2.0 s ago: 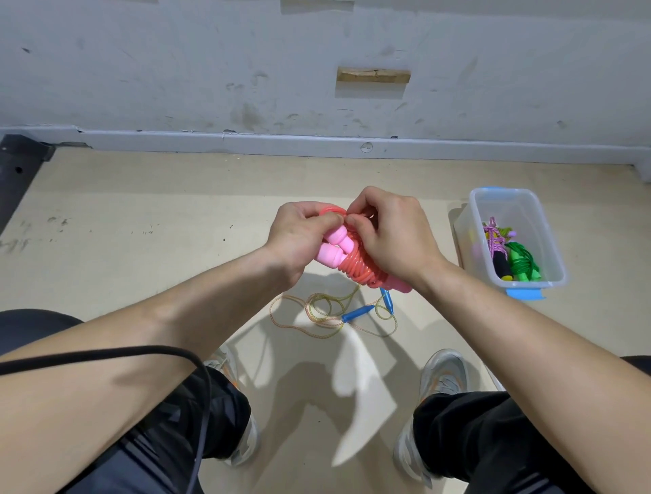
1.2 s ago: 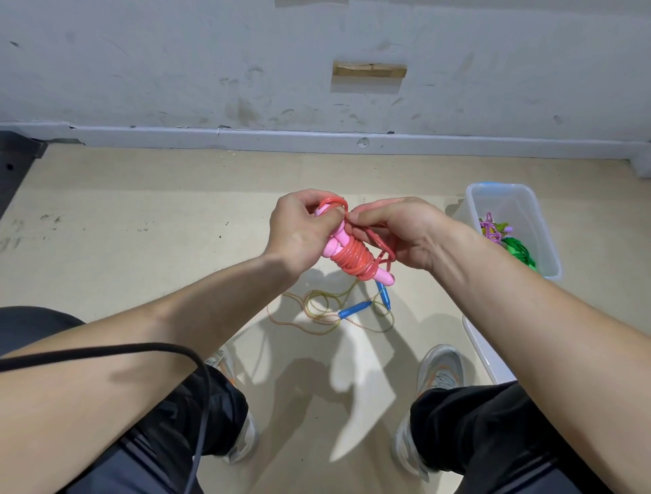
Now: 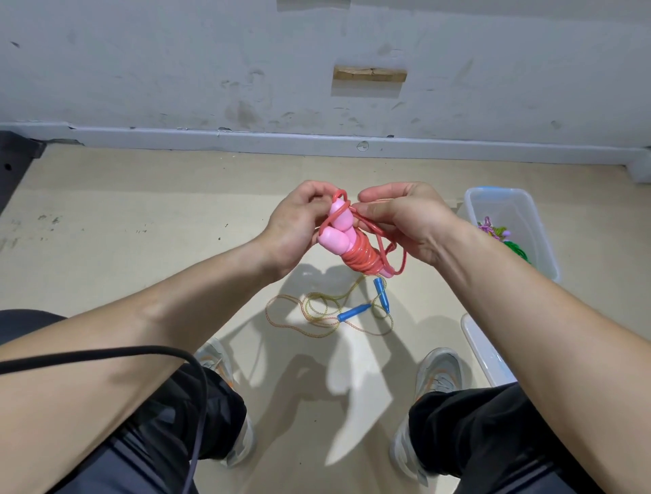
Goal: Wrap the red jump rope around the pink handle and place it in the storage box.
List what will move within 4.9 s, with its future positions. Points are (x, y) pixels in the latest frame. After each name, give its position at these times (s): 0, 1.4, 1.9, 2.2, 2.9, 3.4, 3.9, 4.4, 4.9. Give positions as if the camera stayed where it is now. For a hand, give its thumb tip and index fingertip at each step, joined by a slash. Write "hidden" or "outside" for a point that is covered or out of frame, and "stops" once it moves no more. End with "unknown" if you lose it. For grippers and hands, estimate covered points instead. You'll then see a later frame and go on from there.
red jump rope with pink handles: (357, 249) (319, 227) (293, 205) (290, 201) (302, 207) (312, 214) (327, 222) (359, 244) (363, 254)
left hand: (332, 201)/(339, 197) (293, 186)/(298, 192) (266, 181)/(271, 183) (253, 182)/(263, 178) (268, 178)/(278, 180) (281, 177)/(291, 182) (284, 183)/(299, 181) (330, 210)/(335, 215) (329, 231)/(331, 231)
right hand: (360, 215)/(362, 201) (354, 204)/(354, 227) (359, 205)/(350, 224) (345, 228)/(341, 216) (335, 230)/(338, 226) (333, 240)/(330, 219) (340, 245)/(336, 209) (358, 261)/(366, 236) (371, 266)/(379, 251)

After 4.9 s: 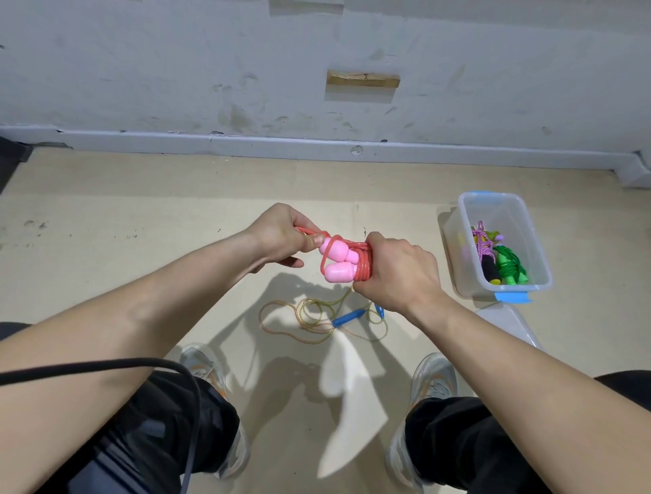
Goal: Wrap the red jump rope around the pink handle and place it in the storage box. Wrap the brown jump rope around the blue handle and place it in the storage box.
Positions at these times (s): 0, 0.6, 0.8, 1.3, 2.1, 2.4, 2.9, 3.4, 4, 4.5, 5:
red jump rope with pink handles: (357, 261) (357, 249) (366, 248) (417, 255) (510, 241) (501, 239) (504, 245) stops
brown jump rope with blue handles: (334, 317) (334, 317) (334, 317) (334, 317) (334, 317) (334, 317) (334, 317) (334, 317) (356, 312) (353, 282) (350, 197)
left hand: (322, 238)/(325, 239) (342, 205)/(344, 207) (352, 212)/(355, 207) (448, 198)/(443, 176) (511, 236)/(522, 234) (513, 221)/(523, 237) (457, 234)/(457, 243) (315, 306)/(317, 311) (343, 315)/(345, 309) (322, 276)/(333, 279) (350, 197)/(341, 152)
right hand: (365, 274)/(374, 258) (348, 280)/(355, 245) (402, 232)/(373, 220) (441, 231)/(428, 217) (524, 223)/(520, 234) (509, 229)/(508, 238) (494, 240)/(493, 244) (384, 295)/(381, 294) (381, 305)/(382, 307) (397, 245)/(396, 239) (357, 188)/(345, 188)

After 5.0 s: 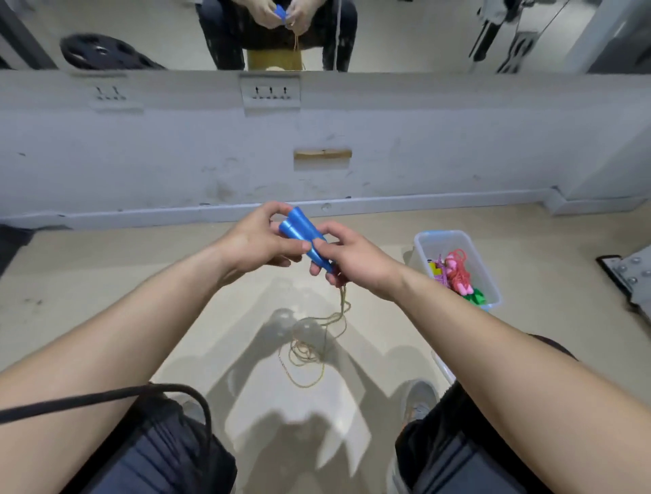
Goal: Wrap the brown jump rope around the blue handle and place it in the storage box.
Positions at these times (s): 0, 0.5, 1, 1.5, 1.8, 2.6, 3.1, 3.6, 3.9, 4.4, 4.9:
brown jump rope with blue handles: (310, 247) (296, 240) (228, 211) (286, 235) (293, 241) (299, 305) (302, 310) (308, 321) (298, 285) (286, 277) (292, 267)
left hand: (309, 246)/(300, 216) (279, 220)/(278, 224) (207, 202)/(202, 205) (270, 226)/(270, 223) (281, 236)/(282, 235) (316, 259)/(326, 281) (318, 280)/(329, 285) (322, 288)/(331, 303) (299, 246)/(310, 250) (276, 247)/(282, 236) (279, 244)/(280, 234)
right hand: (314, 239)/(306, 240) (334, 241)/(335, 272) (382, 235)/(387, 251) (343, 255)/(347, 216) (328, 233)/(319, 252) (311, 266)/(326, 259) (328, 273)/(328, 267) (319, 286)/(324, 273) (329, 243)/(334, 258) (301, 279)/(286, 258) (291, 294)/(280, 298)

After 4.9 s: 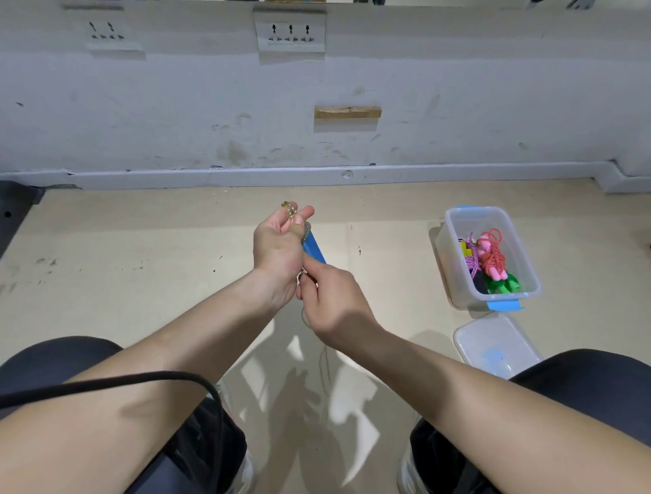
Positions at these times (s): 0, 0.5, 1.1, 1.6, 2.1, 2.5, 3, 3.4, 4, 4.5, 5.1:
brown jump rope with blue handles: (311, 247) (310, 234) (313, 272) (312, 278) (318, 285) (315, 285) (307, 280) (314, 282) (317, 278) (325, 274) (318, 268)
left hand: (297, 219)/(298, 207) (295, 212)/(288, 202) (323, 250)/(344, 229) (334, 247)/(347, 243) (321, 236)/(324, 247) (323, 244)/(324, 242) (297, 244)/(303, 231) (311, 245)/(321, 244) (316, 250)/(322, 244) (324, 247)/(333, 238) (320, 233)/(328, 227)
right hand: (309, 279)/(295, 283) (298, 280)/(289, 281) (350, 238)/(340, 239) (344, 243)/(345, 242) (330, 245)/(328, 255) (327, 239)/(329, 248) (322, 244)/(323, 252) (325, 239)/(326, 244) (336, 242)/(337, 244) (347, 237)/(346, 228) (332, 244)/(325, 232)

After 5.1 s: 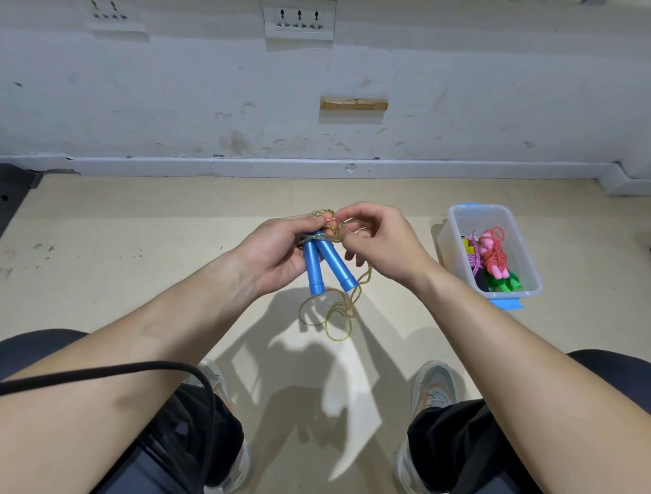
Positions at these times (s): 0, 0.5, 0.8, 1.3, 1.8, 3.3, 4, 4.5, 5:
brown jump rope with blue handles: (323, 260) (323, 267) (321, 278) (323, 285) (319, 271) (313, 268) (305, 262) (307, 265) (299, 269)
left hand: (327, 224)/(335, 218) (330, 231)/(337, 228) (335, 242)/(336, 241) (331, 250)/(334, 247) (325, 230)/(330, 236) (307, 235)/(308, 242) (290, 226)/(292, 234) (293, 231)/(292, 241) (289, 235)/(286, 246)
right hand: (339, 236)/(332, 223) (335, 235)/(340, 238) (342, 247)/(348, 255) (333, 253)/(349, 261) (338, 243)/(342, 255) (343, 249)/(346, 252) (346, 255)/(349, 237) (332, 281)/(348, 263) (357, 229)/(349, 245)

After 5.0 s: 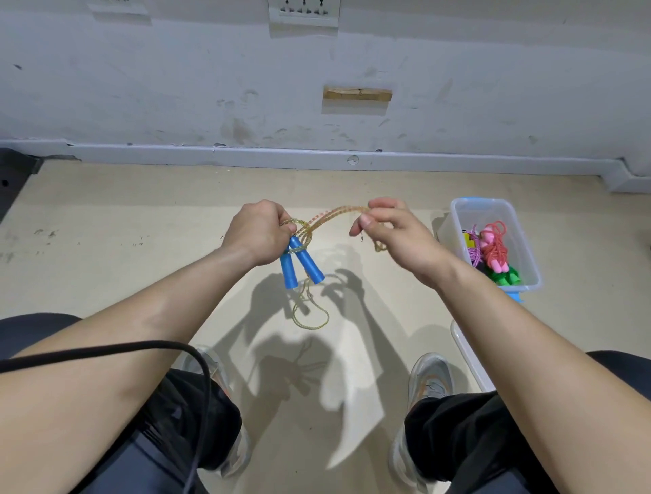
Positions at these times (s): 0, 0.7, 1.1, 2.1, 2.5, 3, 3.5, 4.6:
brown jump rope with blue handles: (300, 257) (293, 251) (314, 258) (300, 255) (297, 254) (318, 258) (322, 261) (318, 273)
left hand: (290, 223)/(287, 233) (279, 217)/(277, 228) (307, 225)/(306, 234) (287, 222)/(285, 233) (286, 219)/(283, 229) (314, 223)/(312, 233) (316, 225)/(314, 234) (329, 244)/(328, 247)
right hand: (359, 217)/(350, 232) (429, 230)/(418, 224) (368, 252)/(360, 221) (379, 209)/(372, 224) (400, 222)/(397, 238) (339, 253)/(343, 234) (354, 233)/(355, 231) (345, 269)/(340, 257)

